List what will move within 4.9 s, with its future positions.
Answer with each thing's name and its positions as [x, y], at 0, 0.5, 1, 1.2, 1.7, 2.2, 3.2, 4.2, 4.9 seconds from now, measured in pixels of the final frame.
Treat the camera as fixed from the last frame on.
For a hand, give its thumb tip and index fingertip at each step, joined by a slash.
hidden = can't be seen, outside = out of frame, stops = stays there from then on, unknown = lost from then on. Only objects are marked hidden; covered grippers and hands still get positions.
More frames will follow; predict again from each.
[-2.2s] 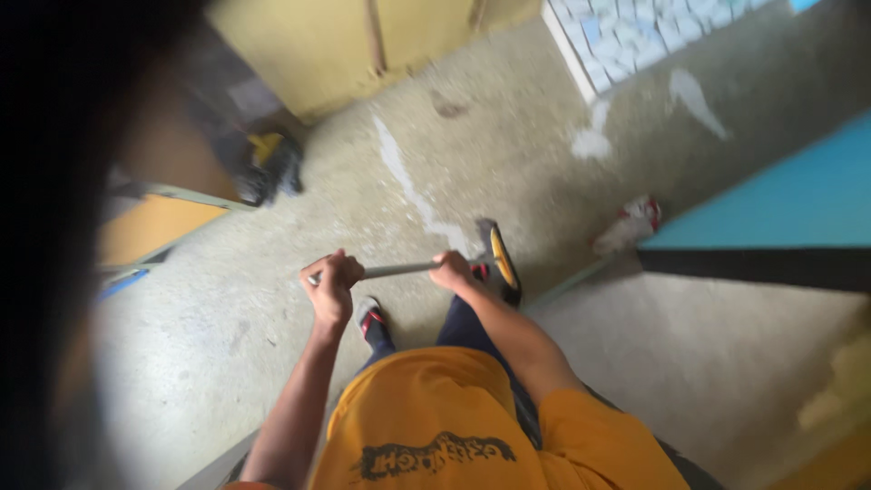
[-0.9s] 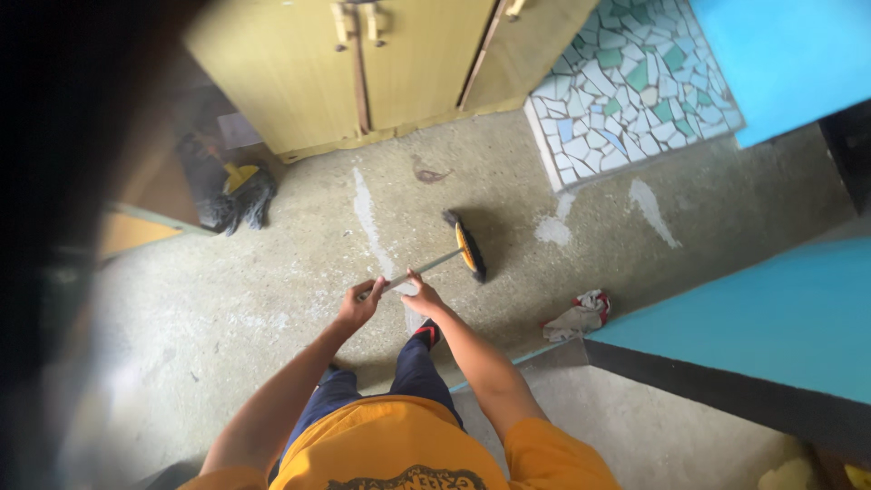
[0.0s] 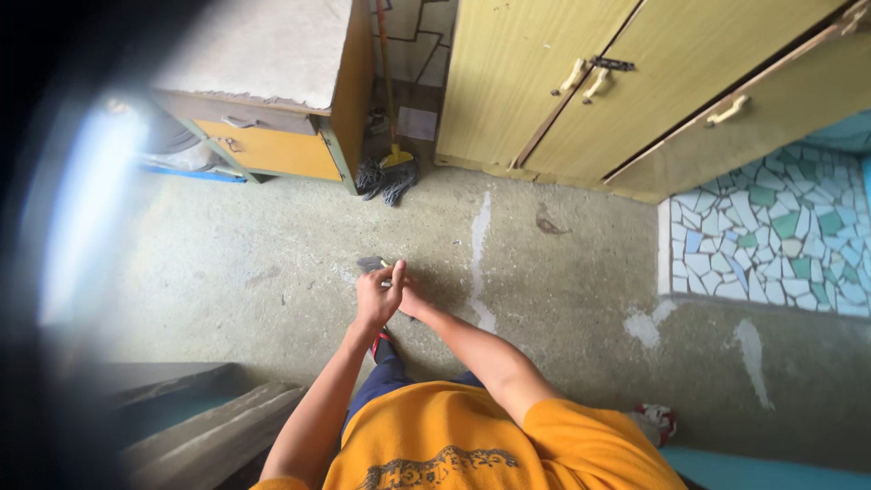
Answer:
broom with grey handle and yellow head: [384, 272] [495, 338] [591, 336] [602, 334] [519, 313] [466, 314] [403, 307] [468, 308] [580, 340]
left hand: [403, 264]/[404, 277] [527, 299]/[515, 306] [584, 311]/[573, 322] [577, 303]/[567, 317] [500, 292]/[495, 302] [462, 302]/[449, 310] [398, 266]/[405, 295] [370, 265]/[353, 254] [492, 342]/[474, 336]
right hand: [379, 290]/[384, 271] [481, 323]/[481, 317] [583, 332]/[588, 328] [594, 326]/[601, 324] [500, 317]/[504, 303] [457, 320]/[456, 310] [397, 304]/[401, 292] [477, 312]/[486, 314] [569, 346]/[566, 344]

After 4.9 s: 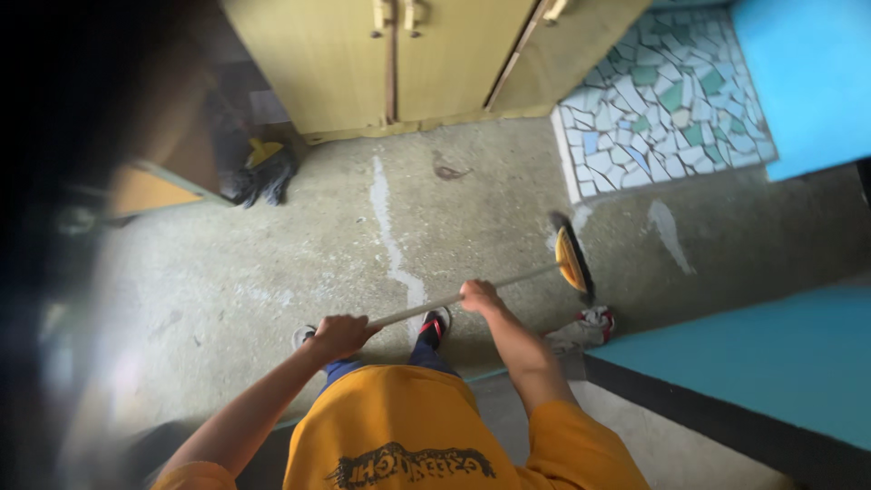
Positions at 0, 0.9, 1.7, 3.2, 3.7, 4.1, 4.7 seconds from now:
broom with grey handle and yellow head: [470, 294] [548, 295] [467, 303] [471, 313] [349, 278] [432, 270] [538, 327]
left hand: [377, 331]/[360, 329] [491, 303]/[479, 309] [414, 324]/[435, 315] [417, 337]/[427, 334] [357, 338]/[333, 305] [400, 337]/[396, 301] [493, 347]/[503, 333]
right hand: [465, 302]/[463, 300] [520, 290]/[511, 293] [432, 296]/[430, 296] [436, 310]/[434, 309] [328, 288]/[338, 287] [400, 278]/[403, 276] [521, 318]/[522, 317]

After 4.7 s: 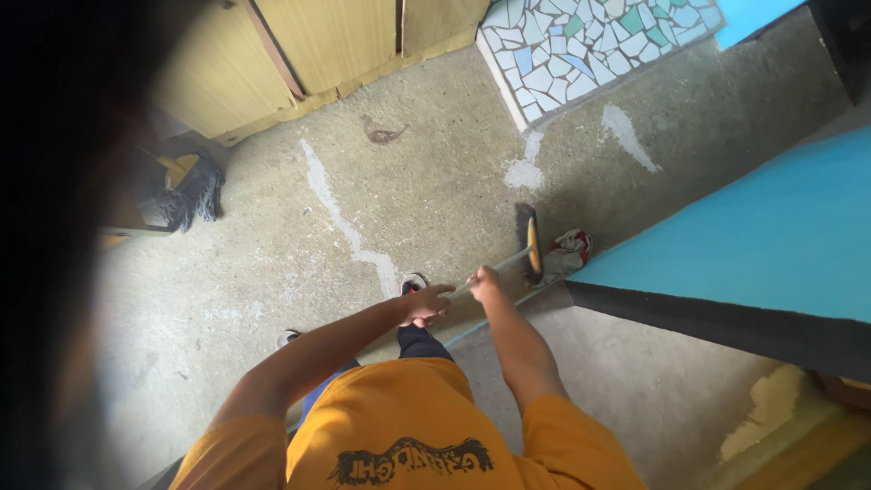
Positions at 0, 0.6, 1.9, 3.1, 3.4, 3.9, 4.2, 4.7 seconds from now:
broom with grey handle and yellow head: [493, 271] [351, 273] [451, 256] [151, 335] [286, 261] [420, 148] [378, 172] [267, 265]
left hand: [446, 306]/[455, 288] [291, 303]/[292, 301] [389, 286]/[394, 282] [39, 400]/[69, 395] [192, 324]/[207, 329] [375, 193]/[376, 200] [324, 240]/[321, 241] [211, 341]/[214, 333]
right hand: [478, 265]/[478, 264] [323, 273]/[320, 273] [439, 249]/[440, 250] [165, 347]/[170, 342] [267, 291]/[272, 281] [407, 174]/[405, 166] [357, 206]/[357, 190] [267, 295]/[255, 281]

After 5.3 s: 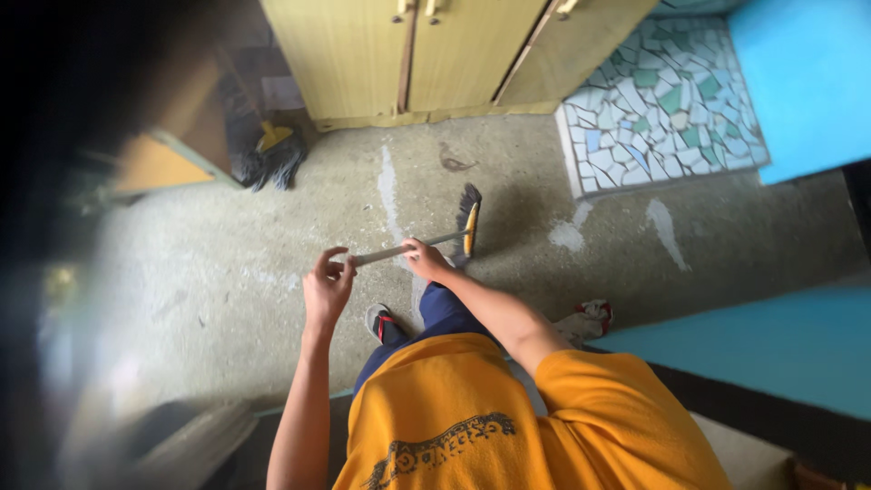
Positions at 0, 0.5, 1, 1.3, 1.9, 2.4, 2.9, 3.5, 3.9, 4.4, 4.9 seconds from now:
broom with grey handle and yellow head: [422, 244] [450, 256] [475, 248] [527, 243] [669, 247] [757, 197] [835, 140] outside [830, 116] [781, 122] [697, 143]
left hand: [352, 257]/[346, 248] [404, 288]/[410, 278] [433, 260]/[440, 260] [518, 259]/[511, 254] [684, 259]/[674, 269] [759, 182]/[748, 185] [818, 136]/[804, 137] outside/[860, 123] [818, 110]/[811, 118] [802, 116]/[780, 118] [745, 127]/[724, 134]
right hand: [402, 253]/[398, 239] [426, 269]/[426, 262] [446, 264]/[441, 249] [506, 253]/[500, 242] [638, 248]/[635, 244] [712, 207]/[720, 199] [773, 161]/[788, 150] [825, 137]/[836, 124] [786, 128]/[791, 120] [742, 133]/[742, 125] [656, 158]/[645, 160]

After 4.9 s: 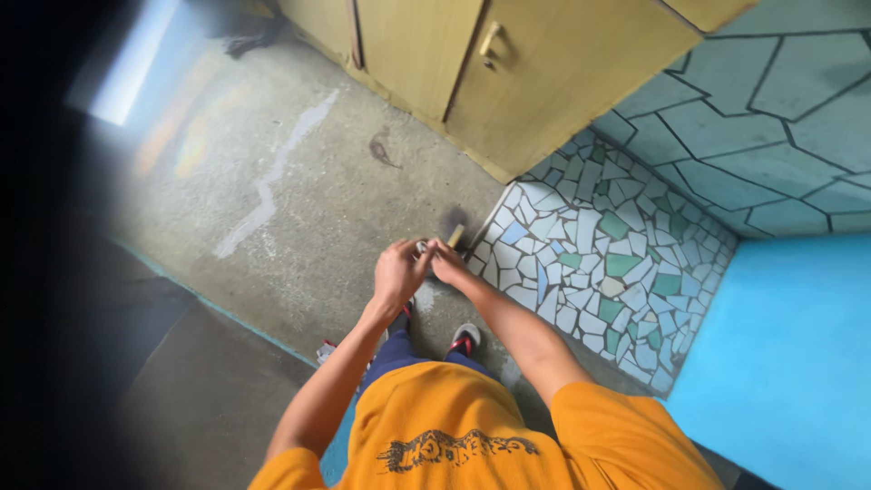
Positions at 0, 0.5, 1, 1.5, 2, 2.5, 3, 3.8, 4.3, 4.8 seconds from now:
broom with grey handle and yellow head: [438, 248] [421, 260] [503, 321] [529, 330] [470, 314] [344, 240] [388, 264] [444, 321] [295, 212] [180, 182]
left hand: [433, 245]/[426, 242] [435, 235]/[433, 246] [446, 217]/[437, 239] [485, 261]/[488, 274] [455, 273]/[451, 291] [296, 214]/[300, 235] [358, 195]/[356, 220] [398, 316]/[400, 312] [238, 183]/[251, 187] [150, 130]/[146, 135]
right hand: [423, 243]/[423, 241] [400, 277]/[397, 261] [493, 314]/[496, 320] [527, 329]/[543, 325] [444, 291]/[457, 287] [314, 240]/[326, 232] [374, 254]/[384, 258] [421, 307]/[428, 307] [277, 206]/[290, 199] [189, 174]/[196, 161]

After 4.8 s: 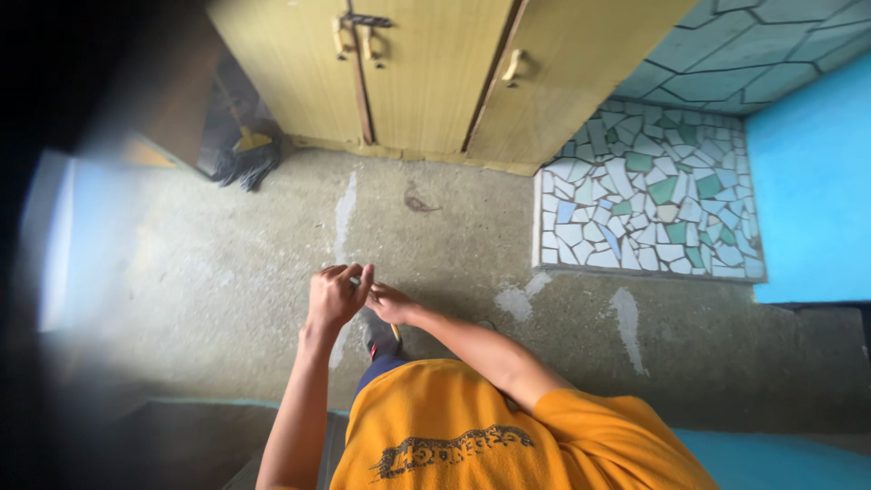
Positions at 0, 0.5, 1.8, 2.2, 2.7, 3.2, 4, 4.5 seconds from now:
broom with grey handle and yellow head: [377, 302] [499, 303] [538, 295] [501, 304] [523, 296] [520, 284] [497, 289] [452, 288]
left hand: [370, 268]/[362, 275] [490, 283]/[482, 290] [532, 287]/[528, 279] [504, 282]/[499, 274] [492, 280]/[482, 273] [491, 291]/[483, 286] [472, 293]/[470, 280] [431, 293]/[428, 278]
right hand: [361, 296]/[353, 283] [482, 303]/[491, 290] [519, 288]/[523, 288] [479, 302]/[483, 300] [514, 300]/[517, 300] [498, 292]/[507, 274] [482, 302]/[486, 274] [445, 302]/[442, 276]

